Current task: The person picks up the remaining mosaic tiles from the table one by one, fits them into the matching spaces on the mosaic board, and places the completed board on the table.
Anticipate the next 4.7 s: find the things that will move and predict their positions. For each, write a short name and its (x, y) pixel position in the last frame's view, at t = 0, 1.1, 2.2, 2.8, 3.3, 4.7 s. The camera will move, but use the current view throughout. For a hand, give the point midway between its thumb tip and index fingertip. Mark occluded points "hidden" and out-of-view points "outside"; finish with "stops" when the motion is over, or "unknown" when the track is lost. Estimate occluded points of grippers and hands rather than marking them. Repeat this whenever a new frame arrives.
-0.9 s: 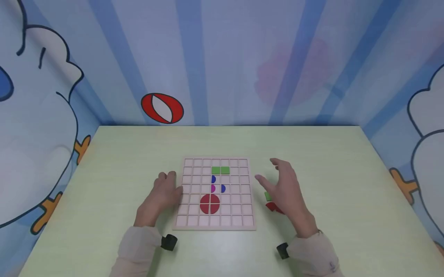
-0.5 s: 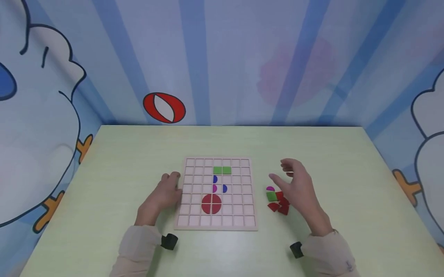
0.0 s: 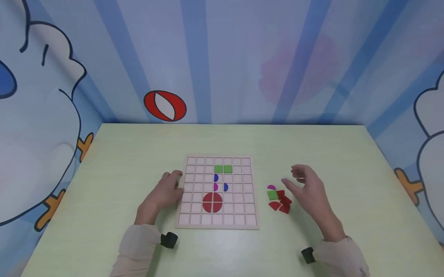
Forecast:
red quarter-circle tile: (280, 194) (280, 194) (283, 193) (281, 190) (280, 182) (246, 181)
right hand: (282, 171) (279, 188) (279, 191) (280, 189) (279, 180) (248, 180)

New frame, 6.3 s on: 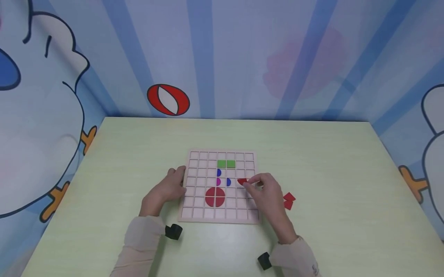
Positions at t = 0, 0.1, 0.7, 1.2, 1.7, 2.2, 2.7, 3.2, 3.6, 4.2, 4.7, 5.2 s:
red quarter-circle tile: (242, 182) (242, 182) (233, 198) (232, 201) stops
right hand: (244, 179) (244, 180) (236, 195) (235, 197) (235, 198) (240, 190) (246, 182) (254, 180) (262, 180) (278, 180) (284, 187) (277, 195)

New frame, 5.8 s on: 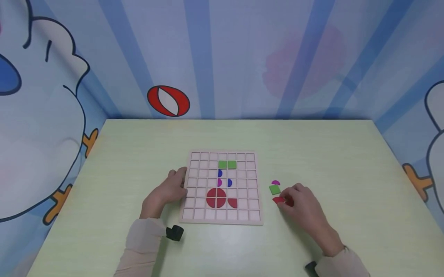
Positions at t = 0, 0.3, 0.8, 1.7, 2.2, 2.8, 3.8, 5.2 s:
red quarter-circle tile: (279, 200) (279, 200) (278, 200) (275, 199) (272, 194) (263, 190) (247, 200) (243, 203)
right hand: (276, 196) (276, 197) (275, 197) (274, 196) (271, 191) (264, 187) (248, 196) (243, 199)

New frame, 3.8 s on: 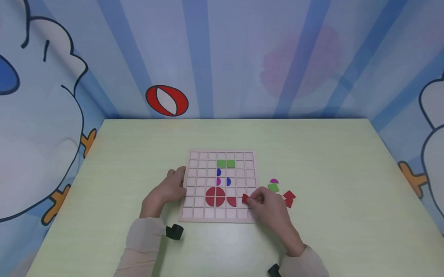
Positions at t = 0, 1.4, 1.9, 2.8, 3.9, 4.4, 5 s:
right hand: (246, 195) (242, 197) (238, 197) (238, 198) (263, 191) (276, 193) (280, 198)

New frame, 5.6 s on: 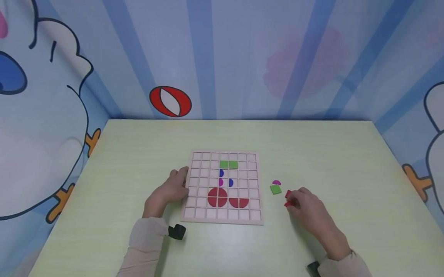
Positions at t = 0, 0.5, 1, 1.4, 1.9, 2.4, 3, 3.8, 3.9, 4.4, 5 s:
red quarter-circle tile: (288, 204) (288, 204) (286, 202) (280, 198) (267, 189) (251, 184) (237, 186) (234, 192) stops
right hand: (283, 201) (283, 201) (281, 199) (274, 195) (262, 188) (245, 183) (232, 184) (229, 190) (229, 190) (229, 190) (234, 187)

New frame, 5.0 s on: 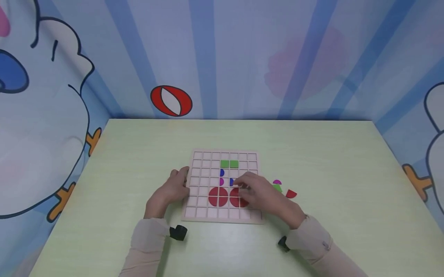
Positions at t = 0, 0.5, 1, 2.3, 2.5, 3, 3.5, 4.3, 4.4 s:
right hand: (234, 186) (250, 184) (263, 185) (286, 194) (287, 195) (289, 194) (286, 193) stops

